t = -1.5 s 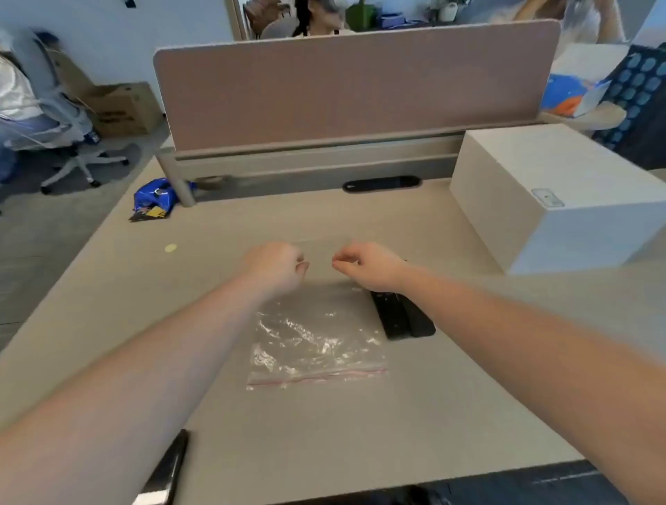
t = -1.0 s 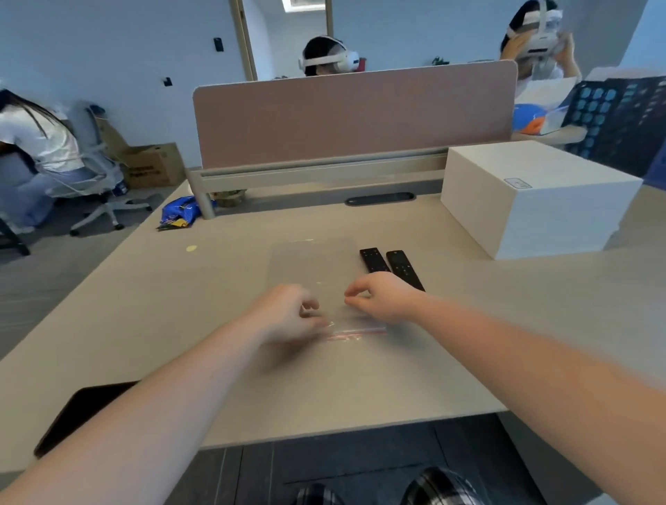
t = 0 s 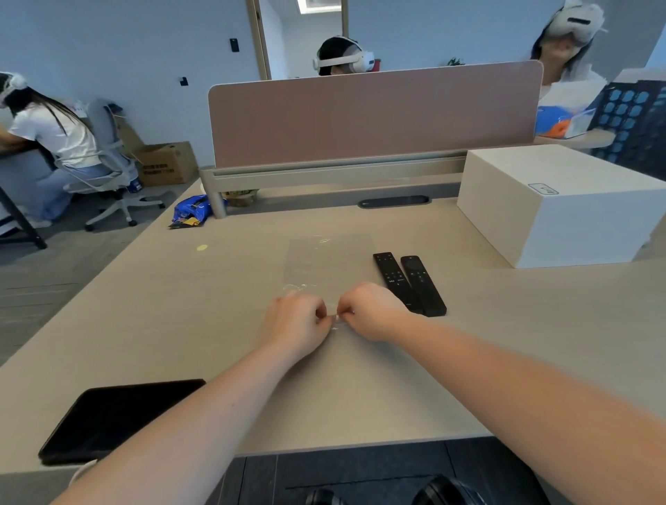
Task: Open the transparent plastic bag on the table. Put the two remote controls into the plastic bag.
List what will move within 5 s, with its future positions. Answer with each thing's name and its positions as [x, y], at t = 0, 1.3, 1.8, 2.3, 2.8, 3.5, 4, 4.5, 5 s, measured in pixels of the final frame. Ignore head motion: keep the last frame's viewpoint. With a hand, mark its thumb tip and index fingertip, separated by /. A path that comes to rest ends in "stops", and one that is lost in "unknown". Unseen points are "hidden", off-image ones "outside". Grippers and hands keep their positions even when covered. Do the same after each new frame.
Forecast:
transparent zip plastic bag: [330, 279] [331, 278] [336, 282] [331, 277] [341, 272] [353, 273] [358, 263] stops
black remote control: [394, 279] [394, 279] [392, 271] [394, 256] [374, 273] [384, 293] [339, 272] [334, 267] [336, 268]
left hand: [331, 312]/[323, 317] [319, 281]/[315, 288] [309, 283]/[309, 288] [293, 283]/[294, 299] [320, 272]/[322, 283] [334, 275]/[331, 288] [337, 278]/[336, 289] [335, 283]/[333, 295] [333, 285]/[330, 296]
right hand: [346, 309]/[338, 313] [354, 258]/[358, 263] [393, 290]/[400, 281] [409, 266]/[413, 260] [393, 285]/[385, 278] [393, 304]/[394, 309] [339, 292]/[344, 289] [329, 296]/[338, 289] [363, 285]/[363, 296]

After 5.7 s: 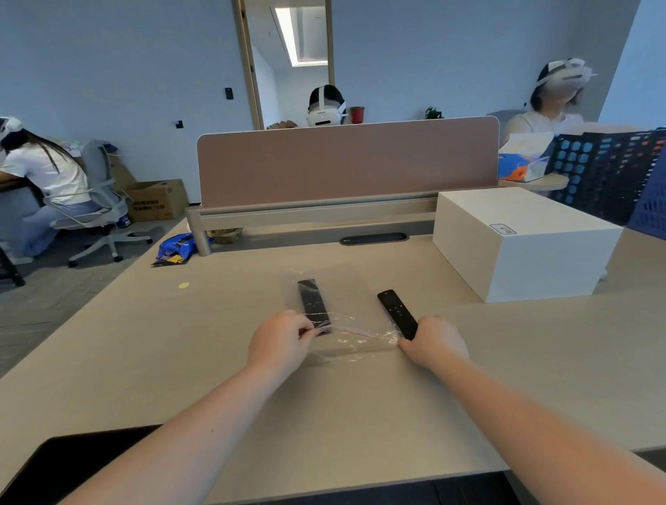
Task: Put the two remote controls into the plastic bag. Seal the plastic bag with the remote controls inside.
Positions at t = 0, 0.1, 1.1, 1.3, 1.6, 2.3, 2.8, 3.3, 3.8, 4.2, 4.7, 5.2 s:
transparent zip plastic bag: [339, 312] [340, 312] [335, 311] [338, 315] [337, 311] [330, 304] [330, 311] [333, 310] [330, 305] stops
black remote control: [401, 315] [401, 315] [371, 339] [388, 355] [358, 327] [327, 300] stops
left hand: [318, 323]/[315, 329] [316, 326]/[313, 331] [316, 315]/[309, 326] [321, 310]/[314, 325] [326, 317]/[319, 329] [319, 329]/[315, 334] [305, 358]/[313, 343] [284, 363]/[283, 368] [295, 344]/[289, 353] [301, 343]/[297, 354] [292, 347]/[293, 356] [291, 349]/[287, 360]
right hand: [403, 335]/[420, 331] [409, 338]/[420, 333] [395, 341]/[390, 330] [402, 360]/[398, 346] [362, 338]/[369, 337] [349, 328]/[342, 312] [397, 324]/[388, 312] [409, 336]/[400, 337] [320, 363]/[327, 362] [318, 353]/[327, 361] [329, 364]/[329, 364] [383, 354]/[366, 351]

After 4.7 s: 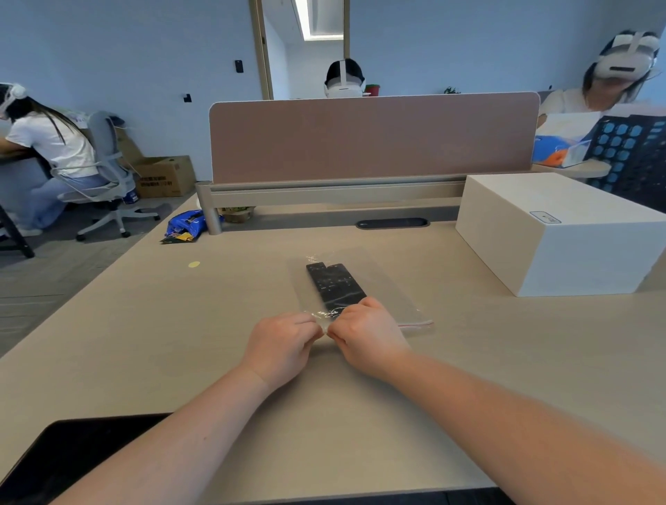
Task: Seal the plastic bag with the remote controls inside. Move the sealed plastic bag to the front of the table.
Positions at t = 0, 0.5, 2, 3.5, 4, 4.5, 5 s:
transparent zip plastic bag: [352, 293] [349, 292] [355, 302] [419, 266] [430, 256] stops
black remote control: [326, 288] [326, 288] [326, 288] [399, 263] [411, 253] [412, 252] [415, 249]
black remote control: [348, 286] [348, 286] [348, 286] [420, 263] [432, 254] stops
left hand: [311, 335]/[311, 345] [310, 338]/[304, 349] [323, 342]/[309, 340] [379, 249]/[377, 258] [394, 239]/[392, 246] [390, 250]/[383, 246] [385, 266]/[383, 273]
right hand: [348, 354]/[349, 355] [406, 346]/[389, 343] [435, 307]/[422, 299] [453, 244]/[455, 248] [468, 234]/[467, 232] [473, 249]/[467, 246] [476, 262]/[473, 263]

